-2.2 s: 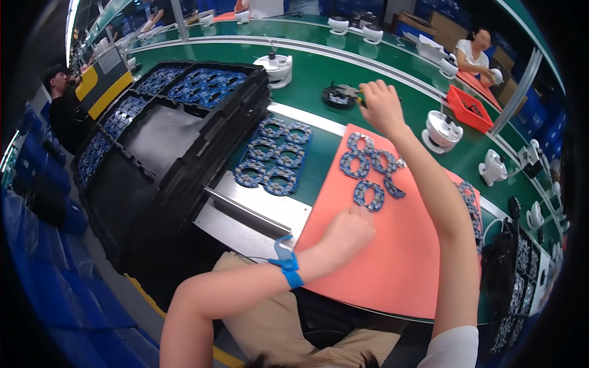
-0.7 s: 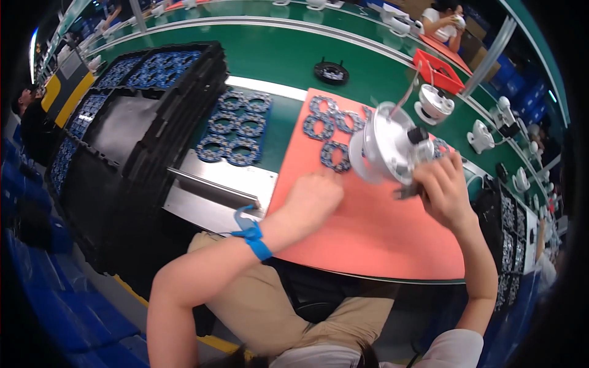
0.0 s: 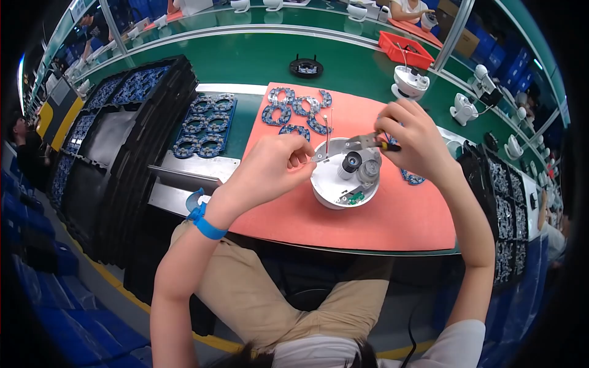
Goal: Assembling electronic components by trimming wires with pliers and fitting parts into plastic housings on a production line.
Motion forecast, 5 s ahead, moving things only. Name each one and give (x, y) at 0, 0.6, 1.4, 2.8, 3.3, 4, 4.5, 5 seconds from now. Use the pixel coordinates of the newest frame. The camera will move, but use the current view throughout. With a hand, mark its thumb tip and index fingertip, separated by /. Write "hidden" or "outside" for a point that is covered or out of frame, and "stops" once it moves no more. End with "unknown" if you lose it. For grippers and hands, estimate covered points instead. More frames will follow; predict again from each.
white plastic camera housing: (345, 173) (341, 173) (338, 171) (401, 79) (455, 97) stops
black and yellow cutting pliers: (379, 143) (349, 144) (379, 198) (410, 87) (382, 148) (346, 138) (349, 141) (333, 157)
left hand: (311, 163)/(307, 155) (314, 148)/(307, 146) (293, 164)/(289, 158) (294, 178)/(282, 175) (279, 173)/(274, 169) (298, 272)/(297, 265) (336, 291)/(339, 282) (336, 224)/(348, 209)
right hand: (385, 144)/(386, 132) (365, 141)/(359, 131) (385, 199)/(376, 178) (405, 90)/(410, 86) (344, 153)/(358, 119) (333, 158)/(337, 140) (339, 162)/(342, 144) (327, 172)/(333, 146)

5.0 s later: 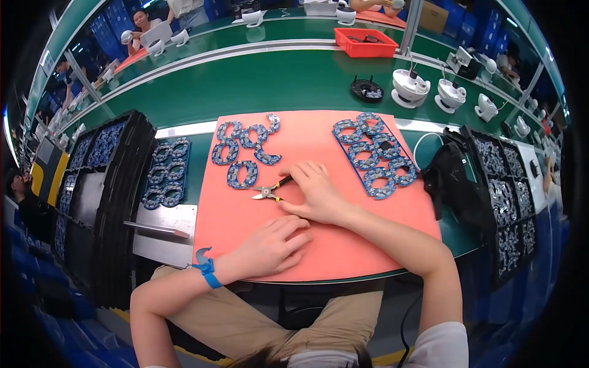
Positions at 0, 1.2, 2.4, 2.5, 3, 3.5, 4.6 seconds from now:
black and yellow cutting pliers: (275, 191) (312, 182) stops
blue ring circuit board panels: (374, 155) (377, 147) (259, 165) (259, 170) (136, 197) (131, 202) (138, 200)
left hand: (300, 253)/(309, 236) (303, 249)/(315, 219) (232, 191)/(234, 164) (228, 195)/(234, 171) (108, 199)/(95, 185) (114, 197)/(102, 188) (125, 199)/(106, 190)
right hand: (283, 202)/(285, 174) (393, 114)/(397, 113) (325, 173)/(308, 166) (318, 183)/(310, 169) (174, 190)/(172, 179) (153, 198)/(154, 191) (154, 194)/(161, 188)

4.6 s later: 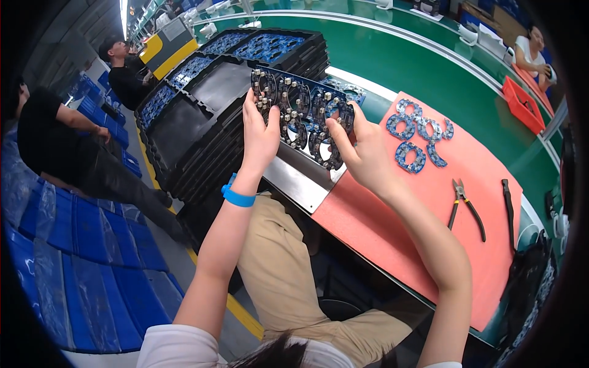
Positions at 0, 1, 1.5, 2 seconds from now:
blue ring circuit board panels: (302, 116) (315, 123) (336, 92) (243, 96)
left hand: (273, 107)/(253, 88) (288, 114)/(268, 96) (278, 99)/(263, 85) (251, 107)/(251, 88)
right hand: (329, 122)/(336, 121) (342, 117)/(337, 124) (373, 92)/(358, 95) (319, 174)/(312, 158)

